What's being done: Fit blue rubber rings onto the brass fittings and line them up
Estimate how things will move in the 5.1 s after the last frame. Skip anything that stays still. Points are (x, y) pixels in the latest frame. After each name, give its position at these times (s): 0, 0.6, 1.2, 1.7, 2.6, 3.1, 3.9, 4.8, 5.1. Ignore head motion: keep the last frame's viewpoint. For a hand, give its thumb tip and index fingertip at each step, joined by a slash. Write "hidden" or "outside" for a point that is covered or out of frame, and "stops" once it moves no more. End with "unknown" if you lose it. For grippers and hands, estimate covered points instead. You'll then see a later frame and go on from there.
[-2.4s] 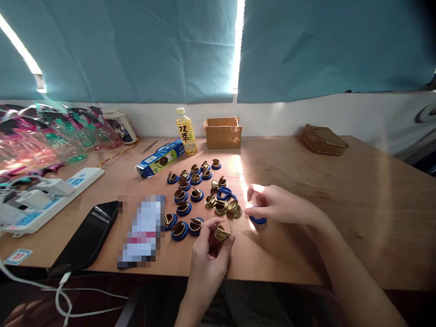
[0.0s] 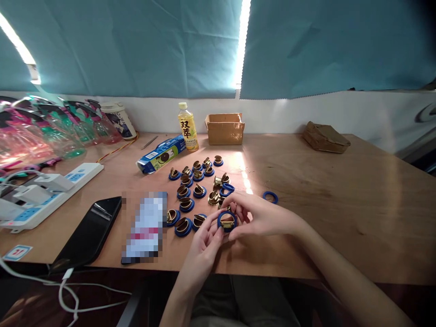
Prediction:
brass fitting: (228, 222) (227, 220) (226, 226) (230, 232) (231, 233) (230, 233) (219, 226) (223, 220) (224, 221)
blue rubber ring: (228, 221) (227, 218) (226, 225) (230, 230) (230, 232) (229, 232) (221, 230) (223, 219) (224, 221)
left hand: (224, 224)/(224, 210) (227, 224)/(224, 210) (227, 229)/(224, 211) (235, 237)/(224, 213) (237, 237)/(227, 215) (234, 237)/(226, 215) (222, 230)/(217, 213) (217, 221)/(216, 212) (218, 221)/(219, 220)
right hand: (229, 239)/(225, 214) (236, 220)/(230, 221) (236, 226)/(221, 225) (241, 231)/(225, 229) (238, 236)/(224, 231) (238, 235)/(224, 232) (228, 230)/(214, 226) (233, 227)/(215, 212) (235, 226)/(215, 216)

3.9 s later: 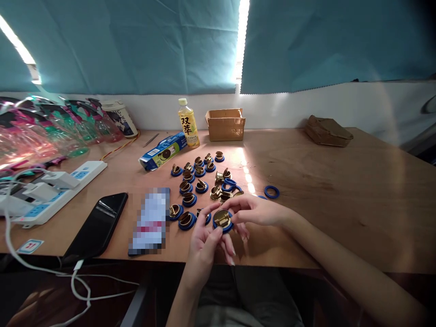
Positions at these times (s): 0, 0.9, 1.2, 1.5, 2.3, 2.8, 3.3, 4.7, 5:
brass fitting: (221, 219) (225, 214) (226, 215) (226, 218) (218, 211) (225, 217) (232, 221) stops
blue rubber ring: (223, 223) (225, 212) (226, 214) (226, 217) (218, 214) (225, 218) (232, 223) stops
left hand: (224, 223)/(219, 207) (219, 215)/(218, 206) (220, 214)/(221, 213) (218, 213)/(224, 217) (223, 214)/(217, 204) (234, 223)/(222, 207) (239, 227)/(230, 212) stops
right hand: (230, 223)/(216, 219) (235, 220)/(217, 206) (237, 219)/(217, 209) (233, 215)/(218, 211) (228, 214)/(225, 212) (250, 178)/(247, 180) (253, 169)/(252, 167) (239, 167)/(245, 160) (240, 166)/(244, 162)

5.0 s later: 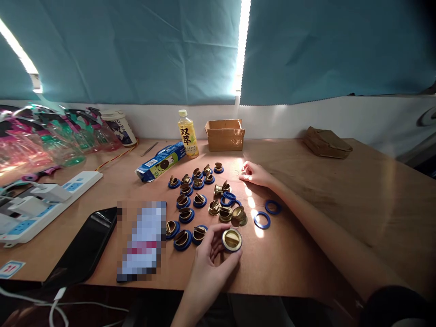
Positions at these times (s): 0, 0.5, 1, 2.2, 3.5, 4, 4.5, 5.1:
brass fitting: (232, 239) (232, 239) (232, 240) (226, 261) (234, 246) (232, 243) stops
blue rubber ring: (232, 241) (232, 241) (232, 242) (228, 261) (234, 247) (231, 245) stops
thin wire retaining clip: hidden (242, 176) (244, 177) (239, 234) (244, 216) (232, 231) stops
left hand: (240, 249)/(232, 231) (240, 248)/(231, 231) (239, 249)/(231, 231) (233, 286)/(226, 245) (244, 258)/(230, 235) (242, 253)/(231, 231) stops
right hand: (240, 178)/(244, 174) (240, 179)/(246, 175) (243, 175)/(248, 175) (235, 228)/(241, 229) (240, 215)/(249, 228) (232, 230)/(238, 241) (233, 237)/(237, 243) (232, 241)/(241, 243)

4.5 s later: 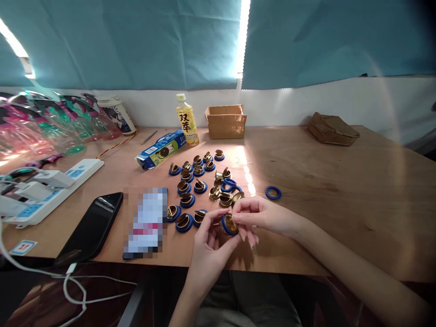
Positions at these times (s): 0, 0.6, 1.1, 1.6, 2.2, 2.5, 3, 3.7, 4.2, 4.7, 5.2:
brass fitting: (230, 223) (231, 224) (231, 224) (229, 224) (227, 223) (225, 221) (228, 227) (228, 230) stops
left hand: (239, 233)/(227, 213) (242, 232)/(230, 214) (242, 233)/(230, 214) (240, 232)/(227, 214) (237, 231)/(226, 212) (234, 229)/(224, 209) (233, 226)/(228, 213) (232, 229)/(228, 216) (233, 230)/(229, 217) (233, 232)/(230, 219) (232, 234)/(230, 219)
right hand: (232, 218)/(236, 225) (231, 223)/(240, 225) (230, 217)/(240, 224) (231, 216)/(239, 223) (225, 221)/(237, 225) (222, 219)/(234, 224) (228, 217)/(238, 225) (230, 221)/(238, 226) (231, 223)/(238, 227) (231, 226)/(240, 229) (231, 228)/(241, 231)

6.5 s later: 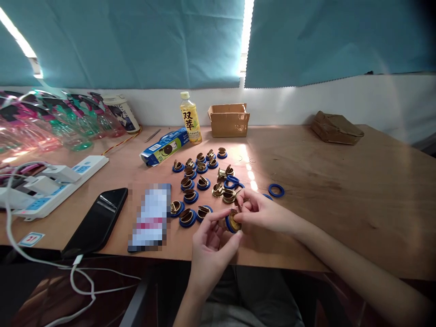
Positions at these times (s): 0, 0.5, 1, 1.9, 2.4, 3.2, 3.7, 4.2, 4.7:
brass fitting: (233, 221) (233, 220) (224, 224) (210, 216) (206, 215) stops
blue rubber ring: (232, 223) (232, 220) (228, 222) (212, 217) (206, 218) stops
brass fitting: (242, 193) (242, 193) (242, 193) (242, 193) (247, 193) (246, 201) (239, 197) (233, 194) (237, 194)
blue rubber ring: (267, 197) (267, 197) (267, 197) (265, 200) (265, 201) (253, 203) (243, 199) (239, 196) (239, 196)
left hand: (240, 231)/(231, 213) (241, 232)/(230, 209) (231, 230)/(224, 218) (207, 220)/(211, 206) (243, 196)/(245, 197) (239, 202)/(235, 205) (238, 200)/(228, 196) (233, 197)/(228, 197) (239, 200)/(236, 189)
right hand: (233, 220)/(242, 209) (232, 217)/(240, 209) (248, 190)/(255, 193) (266, 203)/(259, 194) (268, 209)/(265, 198) (254, 214)/(246, 199) (244, 205)/(234, 195) (241, 206)/(233, 186) (244, 205)/(234, 186)

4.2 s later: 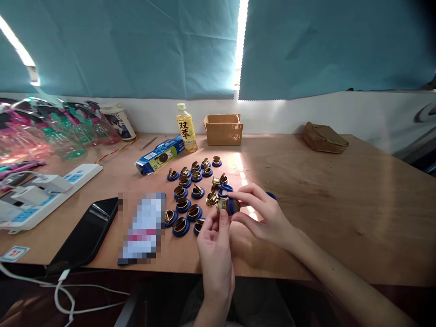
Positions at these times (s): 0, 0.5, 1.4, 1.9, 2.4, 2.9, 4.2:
brass fitting: (224, 205) (228, 206) (227, 209) (233, 211) (236, 214) (232, 220) (229, 216)
blue rubber ring: (231, 206) (231, 206) (227, 208) (232, 210) (235, 214) (234, 221) (228, 215)
left hand: (226, 208)/(222, 207) (231, 210)/(229, 199) (223, 209)/(227, 205) (229, 213)/(230, 206) (229, 213)/(232, 208) (228, 212)/(229, 218) (237, 220)/(224, 207)
right hand: (234, 216)/(225, 197) (237, 215)/(226, 197) (235, 215)/(230, 192) (238, 204)/(232, 210) (241, 208)/(239, 217) (238, 212)/(242, 223) (238, 217)/(237, 221)

